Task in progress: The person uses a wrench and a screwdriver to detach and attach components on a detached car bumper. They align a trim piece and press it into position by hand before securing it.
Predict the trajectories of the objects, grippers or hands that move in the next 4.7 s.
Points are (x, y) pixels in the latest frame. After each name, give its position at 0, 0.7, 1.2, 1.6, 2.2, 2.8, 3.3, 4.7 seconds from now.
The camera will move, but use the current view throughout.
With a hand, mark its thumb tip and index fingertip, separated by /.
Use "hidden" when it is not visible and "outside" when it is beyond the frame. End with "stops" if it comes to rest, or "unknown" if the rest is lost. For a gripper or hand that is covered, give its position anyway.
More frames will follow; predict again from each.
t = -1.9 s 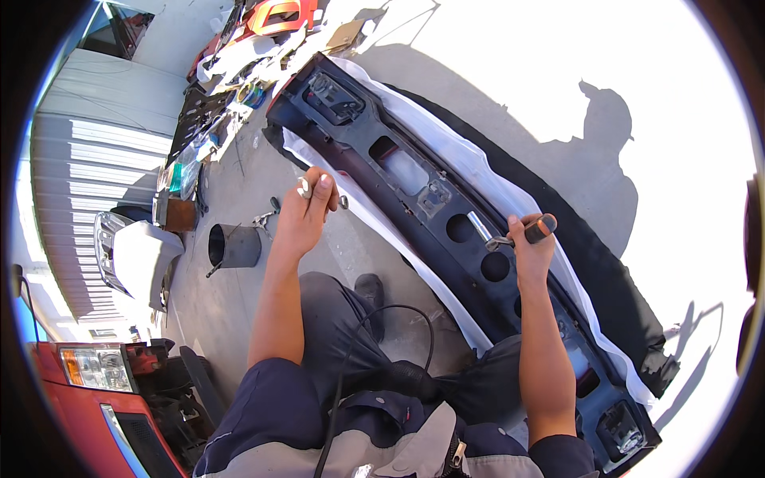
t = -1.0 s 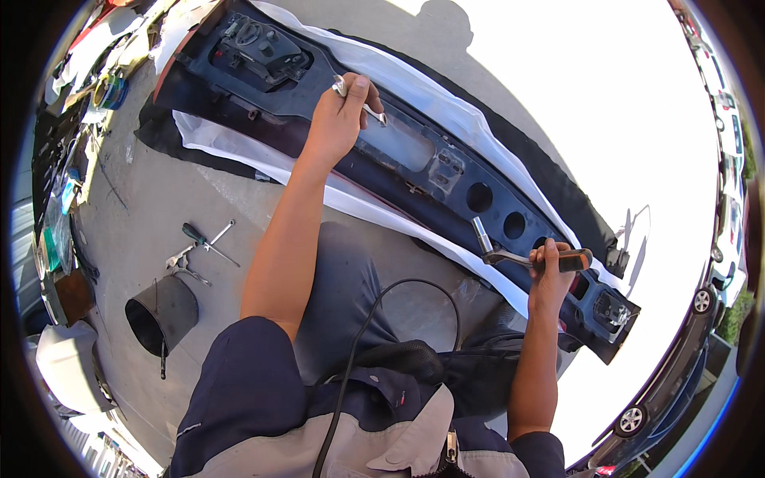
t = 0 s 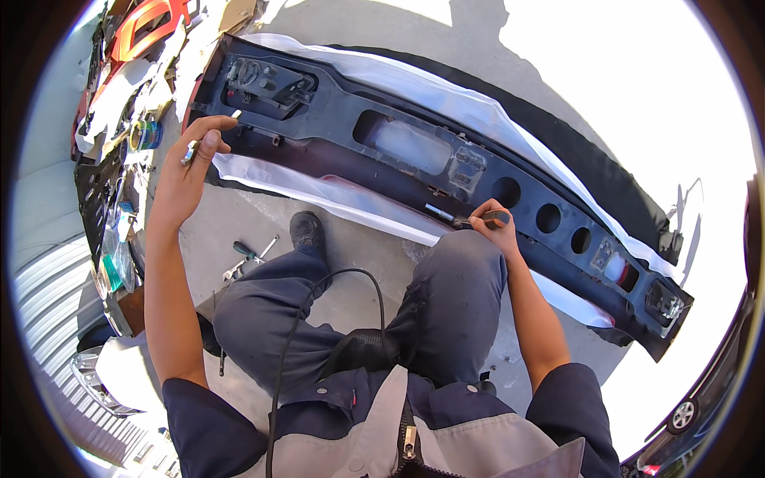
silver combination wrench: (213, 135) (406, 73) (414, 88) (471, 168) (436, 238) (413, 236) (409, 238) (412, 214)
socket ratchet with orange and black handle: (476, 221) (499, 208) (426, 161) (432, 185) (435, 163) (412, 126) (399, 136) (423, 132)
left hand: (220, 128)/(234, 125) (423, 68)/(420, 89) (420, 75)/(432, 94) (461, 165)/(465, 173) (426, 168)/(437, 158) (396, 118)/(404, 112) (386, 143)/(390, 134) (411, 133)/(426, 127)
right hand: (471, 221)/(476, 218) (493, 216)/(504, 207) (415, 173)/(427, 156) (463, 191)/(447, 179) (451, 224)/(431, 224) (420, 227)/(407, 224) (409, 229)/(418, 226) (423, 208)/(425, 202)

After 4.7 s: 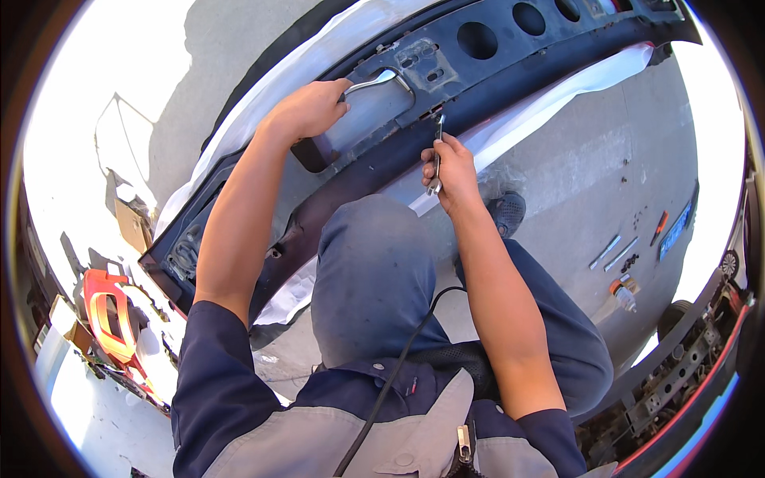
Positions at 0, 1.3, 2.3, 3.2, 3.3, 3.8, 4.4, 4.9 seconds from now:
silver combination wrench: (436, 155) (404, 148) (406, 146) (418, 148) (469, 101) (478, 105) (410, 143) (416, 150)
right hand: (438, 140)/(432, 133) (384, 151)/(426, 132) (385, 160)/(395, 155) (403, 134)/(416, 140) (463, 83)/(456, 102) (484, 80)/(477, 103) (378, 147)/(399, 154) (395, 146)/(409, 152)

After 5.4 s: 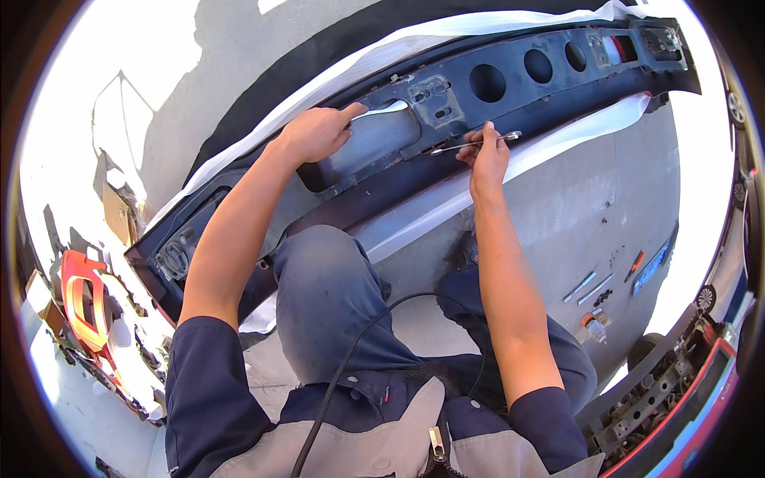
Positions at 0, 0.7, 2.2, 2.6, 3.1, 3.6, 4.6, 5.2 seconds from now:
silver combination wrench: (476, 143) (418, 182) (478, 146) (477, 143) (476, 147) (433, 173) (475, 143) (411, 185)
right hand: (491, 122)/(476, 139) (405, 167)/(410, 183) (490, 125)/(478, 145) (487, 123)/(473, 142) (478, 130)/(466, 150) (425, 156)/(429, 173) (492, 120)/(476, 139) (401, 169)/(412, 182)

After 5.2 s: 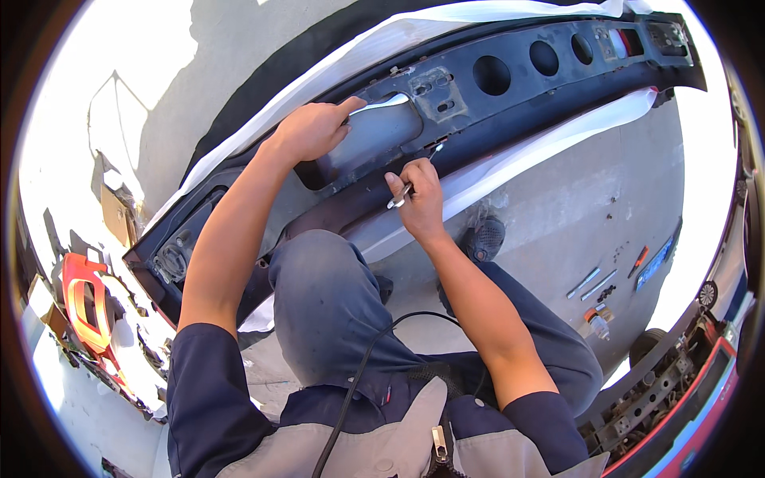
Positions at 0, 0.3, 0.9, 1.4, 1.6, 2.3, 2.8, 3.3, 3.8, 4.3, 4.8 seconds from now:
silver combination wrench: (414, 179) (476, 144) (439, 171) (481, 136) (419, 177) (482, 136) (462, 155) (413, 179) (429, 174) (466, 147) (481, 137)
right hand: (403, 162)/(415, 176) (469, 126)/(460, 147) (443, 137)/(437, 159) (479, 118)/(465, 141) (420, 153)/(425, 172) (487, 120)/(472, 135) (454, 137)/(450, 153) (407, 159)/(414, 174) (423, 147)/(429, 166) (451, 133)/(448, 154) (489, 117)/(473, 138)

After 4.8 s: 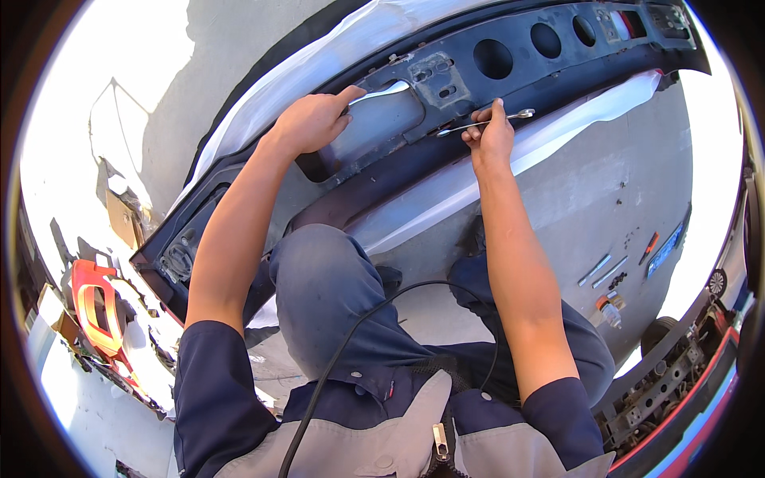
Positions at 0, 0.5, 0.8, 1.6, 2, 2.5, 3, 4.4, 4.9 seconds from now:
silver combination wrench: (485, 122) (483, 136) (486, 124) (485, 120) (480, 123) (485, 121) (475, 136) (424, 171) (465, 137)
right hand: (492, 102)/(477, 124) (468, 117)/(459, 135) (488, 106)/(474, 125) (479, 103)/(468, 126) (467, 109)/(461, 133) (493, 99)/(479, 118) (460, 118)/(453, 136) (412, 143)/(423, 160) (447, 122)/(446, 144)

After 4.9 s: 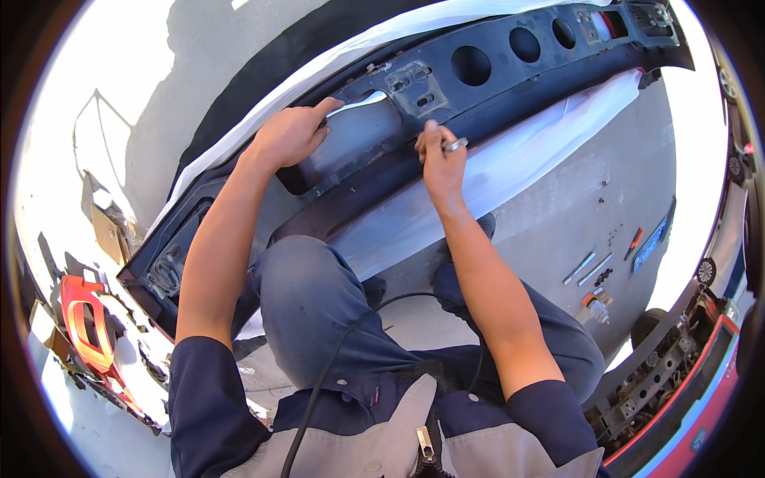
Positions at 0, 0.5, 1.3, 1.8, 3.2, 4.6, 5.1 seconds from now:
silver combination wrench: (443, 145) (463, 126) (459, 135) (464, 129) (462, 131) (459, 142) (473, 135)
socket ratchet with orange and black handle: (337, 110) (337, 110) (338, 109) (338, 108) (345, 118) (354, 124) (338, 136)
left hand: (325, 128)/(336, 103) (326, 127)/(337, 102) (324, 132)/(337, 106) (325, 128)/(337, 103) (330, 144)/(338, 117) (337, 155)/(343, 126) (334, 157)/(335, 136)
right hand: (425, 130)/(424, 152) (460, 106)/(449, 128) (438, 124)/(433, 146) (462, 111)/(456, 134) (457, 112)/(450, 136) (453, 126)/(445, 140) (463, 121)/(456, 135)

